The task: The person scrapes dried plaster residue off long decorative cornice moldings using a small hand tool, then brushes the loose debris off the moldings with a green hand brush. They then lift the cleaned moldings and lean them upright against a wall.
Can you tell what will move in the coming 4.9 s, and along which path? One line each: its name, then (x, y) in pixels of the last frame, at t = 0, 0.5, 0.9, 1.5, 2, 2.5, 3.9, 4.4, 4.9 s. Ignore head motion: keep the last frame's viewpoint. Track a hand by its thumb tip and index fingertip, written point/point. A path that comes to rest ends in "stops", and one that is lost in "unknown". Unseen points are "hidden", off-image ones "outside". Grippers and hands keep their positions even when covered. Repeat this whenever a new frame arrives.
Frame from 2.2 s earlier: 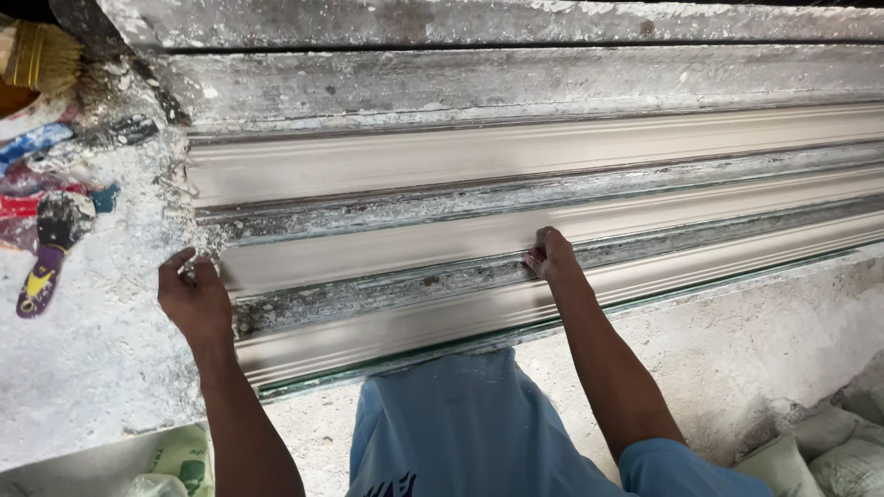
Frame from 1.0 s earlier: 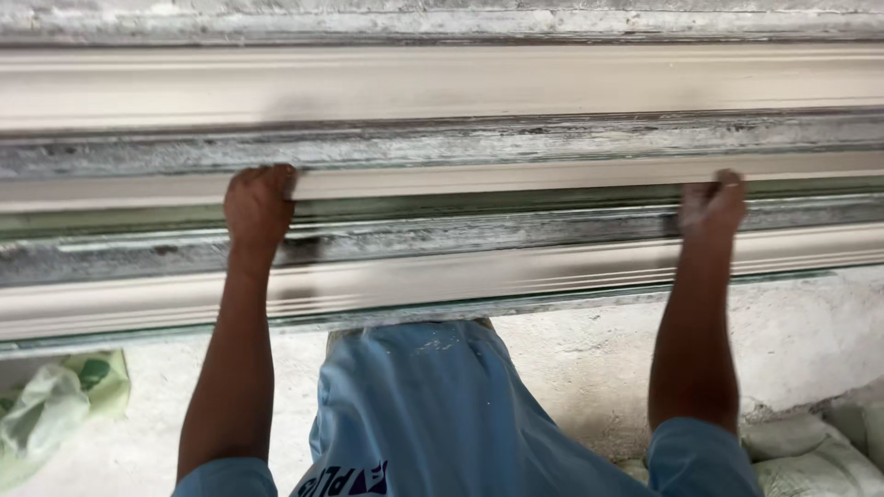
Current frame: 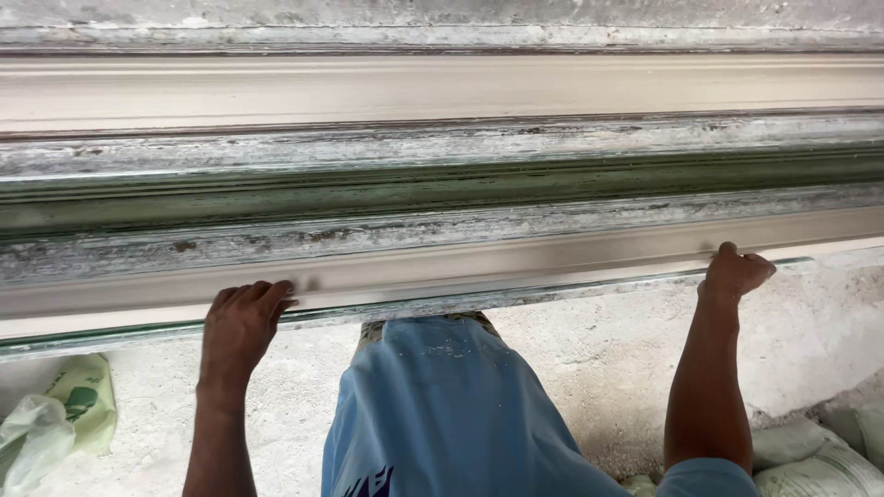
long white plaster cornice molding: (497, 261) (475, 255) (479, 258) (493, 260) (520, 259) (544, 240) (522, 328) (765, 473) outside
long white plaster cornice molding: (483, 286) (483, 286) (483, 286) (495, 271) (501, 264) (498, 246) (415, 48) (562, 132) (701, 211)
left hand: (290, 302)/(287, 289) (302, 260)/(296, 246) (331, 278)/(311, 251) (359, 300)/(362, 301) (309, 284)/(324, 285) (294, 256)/(295, 267) unknown
right hand: (726, 243)/(753, 246) (679, 205)/(713, 207) (673, 220)/(681, 210) (647, 246)/(688, 242) (711, 251)/(706, 251) (776, 209)/(765, 217) (529, 355)/(515, 353) (575, 376)/(559, 370) outside/(881, 412)

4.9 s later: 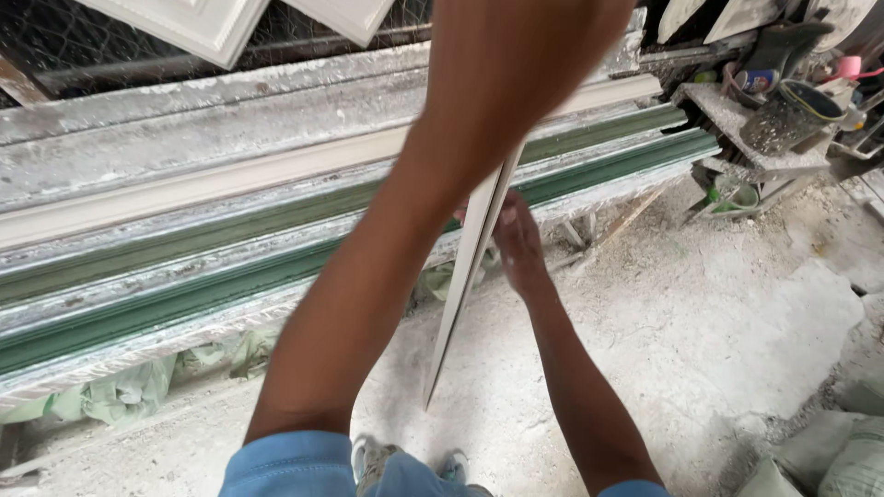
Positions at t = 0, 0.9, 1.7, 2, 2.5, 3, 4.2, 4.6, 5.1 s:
long white plaster cornice molding: (490, 207) (586, 245) outside outside outside hidden hidden hidden hidden
long white plaster cornice molding: (477, 207) (577, 230) outside outside outside hidden hidden hidden hidden
left hand: (605, 2)/outside (495, 360)/(490, 335) outside outside outside outside unknown
right hand: (513, 216)/(486, 195) (606, 167)/(604, 152) outside unknown

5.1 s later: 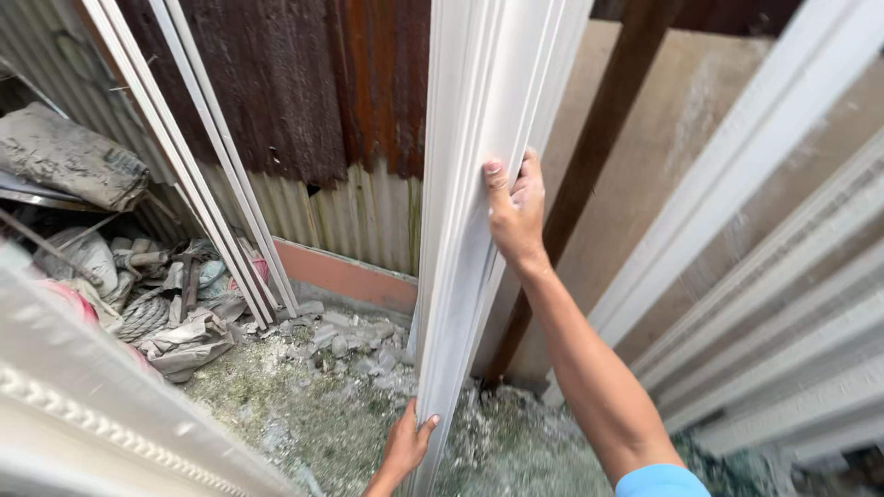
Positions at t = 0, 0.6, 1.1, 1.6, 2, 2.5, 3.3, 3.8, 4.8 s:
long white plaster cornice molding: (472, 235) (422, 123) (448, 95) (498, 61) (521, 66) (522, 67) (521, 83) (486, 86) (391, 58)
long white plaster cornice molding: (446, 235) (395, 109) (416, 79) (407, 58) (355, 8) (360, 15) (376, 40) (353, 83) (353, 83)
left hand: (437, 414)/(424, 395) (433, 319)/(427, 308) (429, 271)/(427, 266) (412, 248)/(409, 245) (364, 126)/(366, 143) (360, 23)/(362, 52) (381, 76)/(381, 98) (377, 149)/(360, 134) (407, 242)/(406, 234)
right hand: (493, 164)/(496, 149) (426, 190)/(433, 180) (440, 196)/(464, 173) (478, 204)/(496, 193) (486, 206)/(501, 198) (491, 203)/(502, 197) (492, 212)/(503, 206) (469, 223)/(477, 218) outside

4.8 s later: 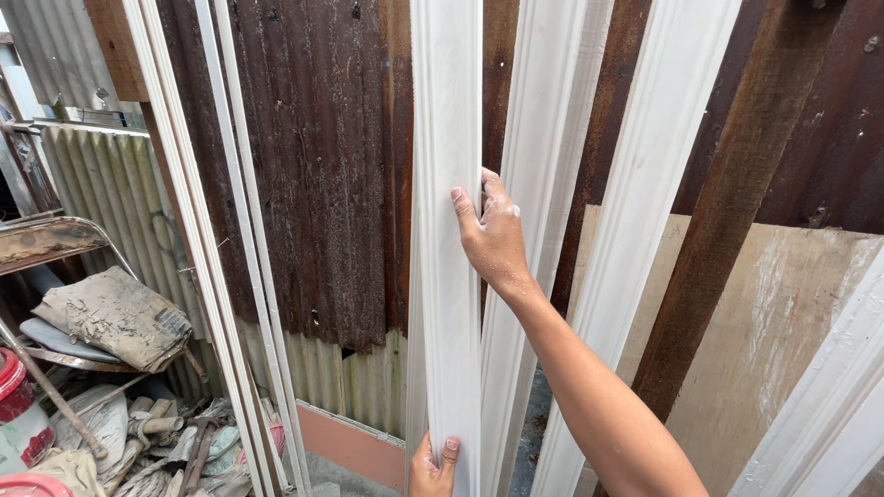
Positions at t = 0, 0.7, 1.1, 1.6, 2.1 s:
long white plaster cornice molding: (449, 255) (448, 260) (438, 265) (436, 278) (414, 331)
left hand: (453, 438)/(451, 424) (453, 471)/(449, 449) (449, 474)/(446, 454) (435, 476)/(430, 467) (406, 440)/(389, 434)
right hand: (457, 191)/(464, 180) (457, 237)/(464, 223) (447, 252)/(457, 235) (449, 327)/(452, 303) outside

